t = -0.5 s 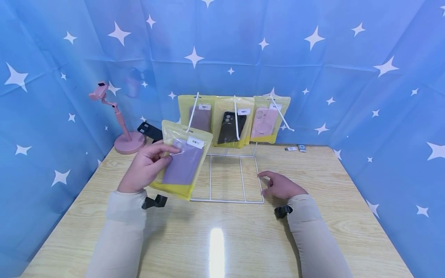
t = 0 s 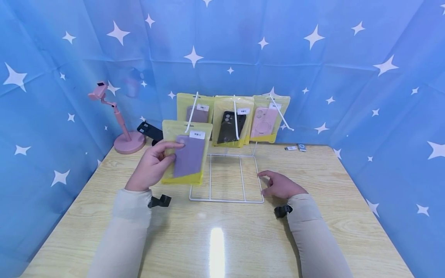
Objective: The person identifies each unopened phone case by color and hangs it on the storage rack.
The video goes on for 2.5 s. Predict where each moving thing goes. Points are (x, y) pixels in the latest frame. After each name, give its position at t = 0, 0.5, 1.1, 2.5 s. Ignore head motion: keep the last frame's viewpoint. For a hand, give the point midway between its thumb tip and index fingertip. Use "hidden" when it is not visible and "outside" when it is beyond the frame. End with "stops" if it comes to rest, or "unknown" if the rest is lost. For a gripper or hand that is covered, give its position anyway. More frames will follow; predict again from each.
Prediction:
purple phone case in yellow packaging: (186, 153) (189, 147) (191, 145) (193, 131)
left hand: (183, 152) (187, 154) (193, 162) (188, 148)

